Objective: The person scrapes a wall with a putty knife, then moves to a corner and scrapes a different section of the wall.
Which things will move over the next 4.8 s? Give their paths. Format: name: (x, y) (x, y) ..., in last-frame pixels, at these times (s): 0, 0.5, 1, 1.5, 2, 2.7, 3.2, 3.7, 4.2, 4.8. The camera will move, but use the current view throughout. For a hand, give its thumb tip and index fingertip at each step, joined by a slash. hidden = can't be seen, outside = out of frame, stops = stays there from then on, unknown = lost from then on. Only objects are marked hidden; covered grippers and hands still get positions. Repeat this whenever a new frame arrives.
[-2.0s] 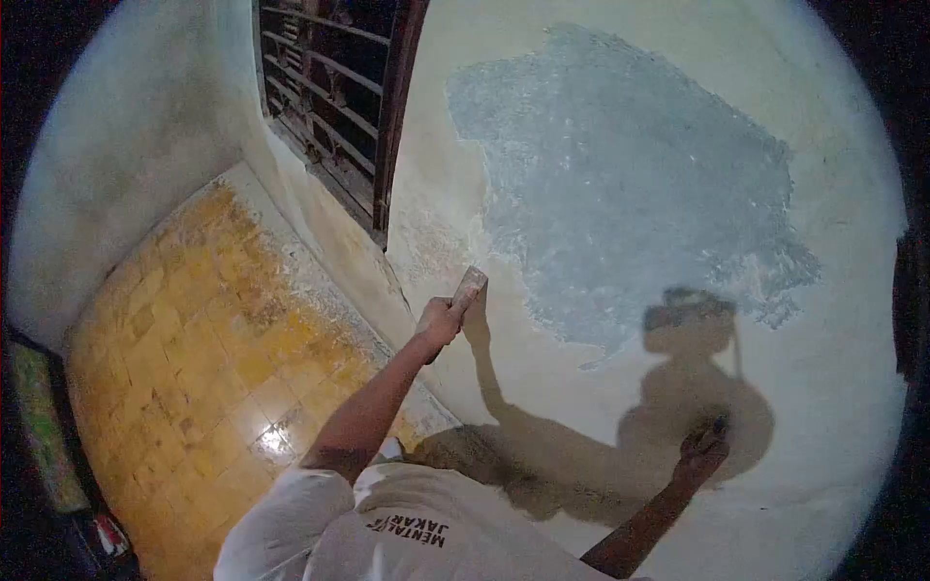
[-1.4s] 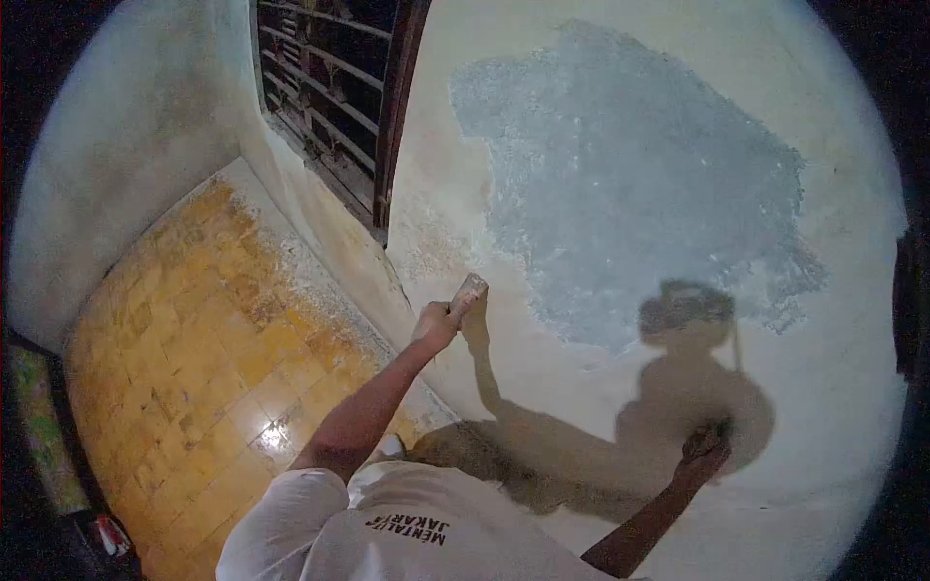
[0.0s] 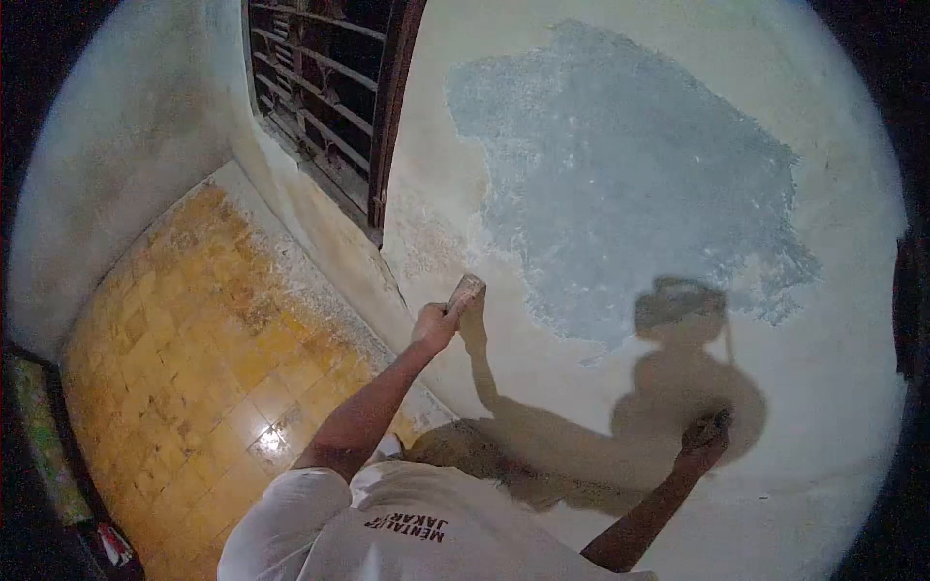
putty knife with black and yellow handle: (456, 305) (450, 315) (442, 325) (448, 317) (462, 300) (438, 305) (438, 317) (445, 311) (464, 290) (455, 296)
left hand: (465, 304)/(451, 331) (460, 312)/(445, 338) (457, 318)/(444, 345) (465, 308)/(450, 331) (474, 295)/(462, 327) (451, 301)/(437, 330) (452, 310)/(441, 342) (462, 300)/(447, 328) (476, 286)/(459, 311) (466, 295)/(450, 324)

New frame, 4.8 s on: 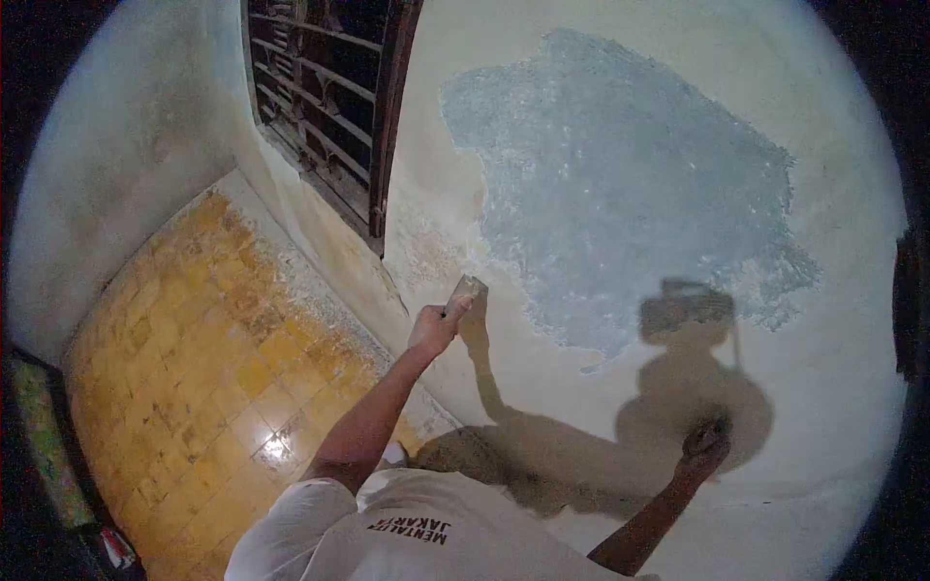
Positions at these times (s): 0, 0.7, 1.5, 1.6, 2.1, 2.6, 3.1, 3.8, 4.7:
putty knife with black and yellow handle: (455, 305) (460, 298) (437, 314) (464, 284) (449, 296) (448, 296) (436, 306) (464, 287) (459, 292)
left hand: (466, 305)/(450, 334) (467, 300)/(451, 327) (453, 307)/(439, 338) (475, 281)/(462, 307) (463, 293)/(446, 322) (460, 296)/(442, 326) (451, 301)/(434, 333) (480, 283)/(461, 312) (472, 292)/(457, 313)
right hand: (718, 428)/(717, 413) (717, 427)/(717, 415) (723, 424)/(714, 420) (709, 424)/(714, 417) (699, 427)/(720, 416) (715, 440)/(725, 422) (728, 431)/(725, 421) (725, 426)/(717, 417) (710, 432)/(714, 421)

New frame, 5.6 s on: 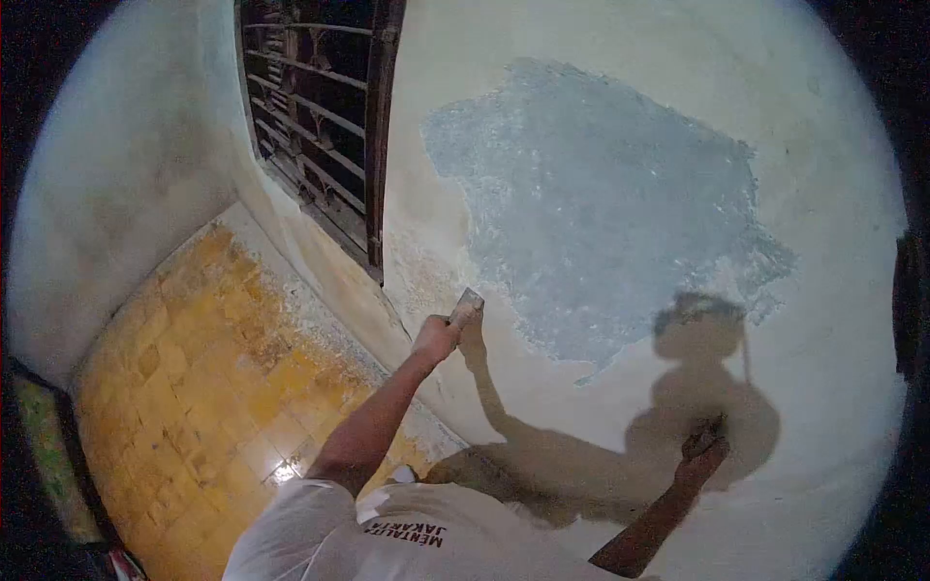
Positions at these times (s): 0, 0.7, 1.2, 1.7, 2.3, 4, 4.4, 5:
putty knife with black and yellow handle: (456, 317) (431, 336) (428, 337) (442, 319) (450, 312) (450, 311) (444, 328) (427, 502)
narrow scraper with dark handle: (706, 439) (705, 441) (703, 441) (704, 438) (706, 439) (698, 434) (696, 431) (530, 463)
left hand: (469, 316)/(453, 341) (442, 338)/(429, 356) (444, 327)/(431, 358) (460, 332)/(437, 330) (467, 308)/(446, 333) (460, 318)/(438, 337) (456, 318)/(438, 345) (438, 489)/(440, 495)
right hand: (726, 422)/(718, 413) (704, 428)/(714, 418) (707, 434)/(717, 424) (707, 431)/(715, 422) (719, 427)/(717, 420) (711, 435)/(711, 430) (709, 429)/(706, 427) (525, 464)/(524, 459)

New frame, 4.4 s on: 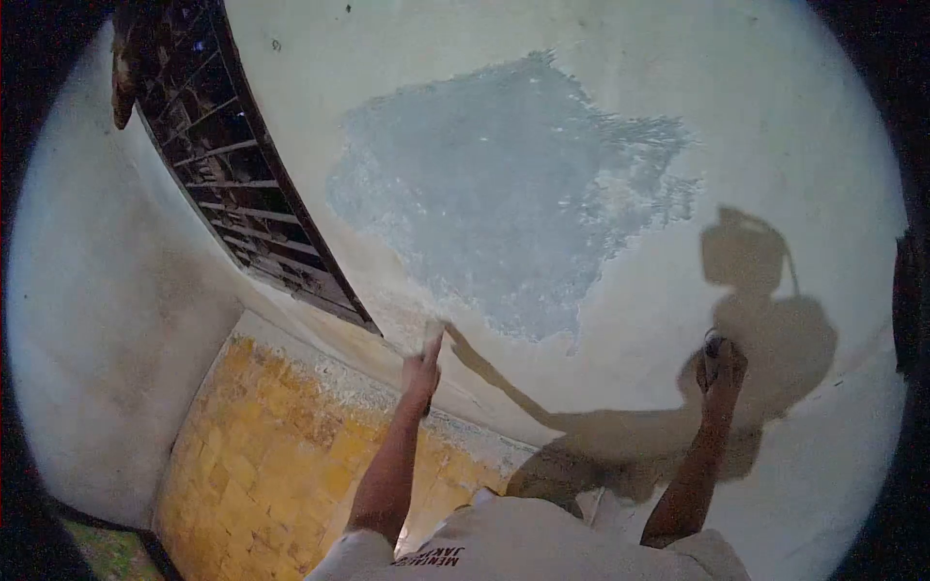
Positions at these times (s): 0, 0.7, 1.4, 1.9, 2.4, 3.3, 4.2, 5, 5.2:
putty knife with black and yellow handle: (430, 353) (481, 514) (417, 510) (388, 493) (430, 411) (419, 361) (408, 354) (412, 369) (425, 345)
narrow scraper with dark handle: (712, 353) (564, 446) (430, 530) (374, 471) (313, 393) (337, 333) (306, 316) (299, 324) (300, 325)
left hand: (436, 340)/(433, 370) (486, 499)/(492, 504) (405, 488)/(414, 494) (364, 467)/(373, 466) (297, 394)/(305, 391) (315, 325)/(326, 324) (290, 304)/(305, 307) (288, 308)/(300, 312) (288, 311)/(299, 315)
right hand: (724, 345)/(723, 344) (558, 449)/(557, 444) (429, 541)/(428, 517) (382, 508)/(389, 495) (423, 410)/(422, 413) (415, 353)/(414, 360) (423, 338)/(411, 357) (428, 348)/(426, 361) (431, 333)/(426, 346)

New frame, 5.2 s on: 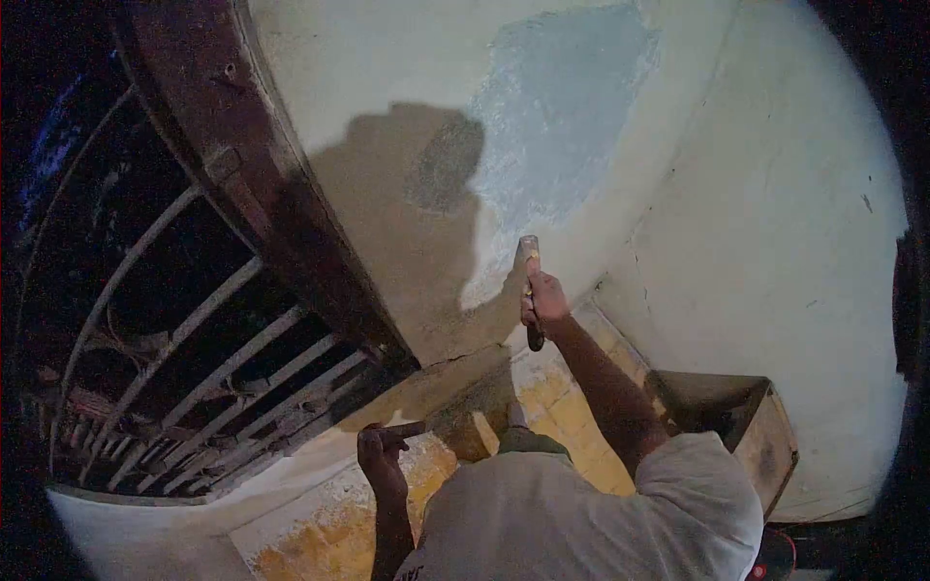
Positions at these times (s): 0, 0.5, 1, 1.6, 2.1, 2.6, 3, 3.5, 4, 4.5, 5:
putty knife with black and yellow handle: (532, 286) (533, 295) (544, 320) (532, 279) (526, 281) (534, 264) (544, 287) (566, 355) (585, 323) (668, 208) (745, 94)
narrow scraper with dark handle: (400, 431) (398, 441) (402, 445) (407, 441) (404, 456) (414, 457) (452, 436) (520, 400) (559, 390) (547, 403) (558, 402)
left hand: (373, 437)/(381, 428) (371, 443)/(378, 434) (372, 450)/(380, 442) (380, 444)/(388, 435) (374, 457)/(381, 450) (386, 459)/(393, 452) (424, 435)/(429, 431) (496, 392)/(497, 393) (535, 385)/(536, 388) (523, 405)/(526, 406) (537, 405)/(534, 404)
right hand: (532, 269)/(528, 290) (539, 278)/(532, 304) (545, 290)/(539, 317) (530, 266)/(530, 282) (531, 265)/(531, 289) (537, 251)/(529, 271) (539, 276)/(540, 299) (560, 342)/(557, 351) (597, 343)/(585, 329) (688, 222)/(685, 202) (770, 84)/(760, 76)

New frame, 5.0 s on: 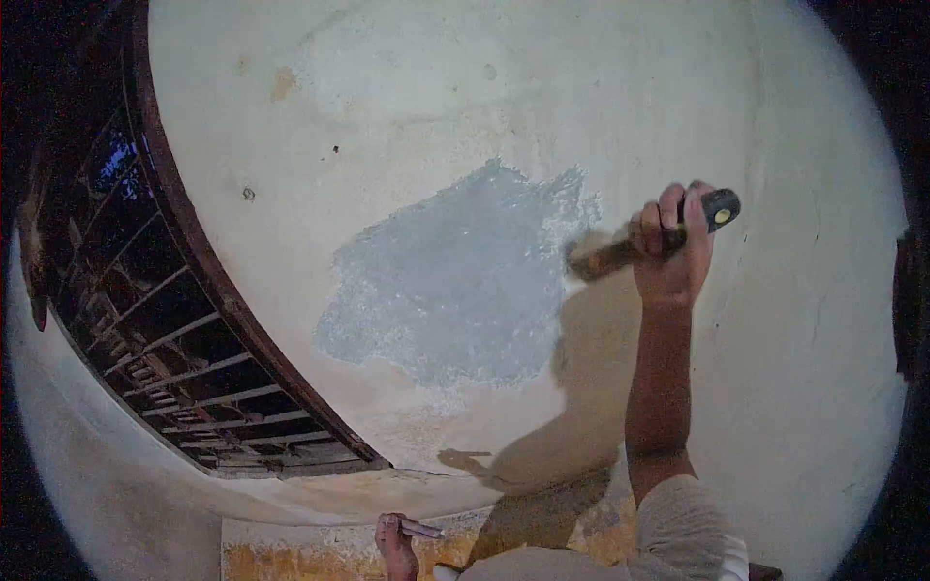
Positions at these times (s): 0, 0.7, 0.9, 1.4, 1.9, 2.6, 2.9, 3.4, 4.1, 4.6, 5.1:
putty knife with black and yellow handle: (650, 237) (625, 158) (611, 145) (570, 130) (442, 501) outside outside outside outside (177, 542) (218, 541)
narrow scraper with dark handle: (417, 529) (407, 540) (411, 533) (414, 532) (398, 560) outside outside outside outside (151, 537) (119, 451)
left hand: (392, 519)/(398, 519) (378, 531)/(385, 533) (381, 526)/(389, 526) (393, 525)/(401, 523) (370, 556)/(379, 554) outside outside outside outside (153, 533)/(156, 532) (114, 445)/(118, 439)
right hand: (695, 199)/(688, 190) (655, 110)/(655, 134) (643, 95)/(649, 118) (619, 80)/(612, 101) (443, 512)/(448, 502) outside outside outside outside (176, 545)/(182, 552) (216, 542)/(216, 544)

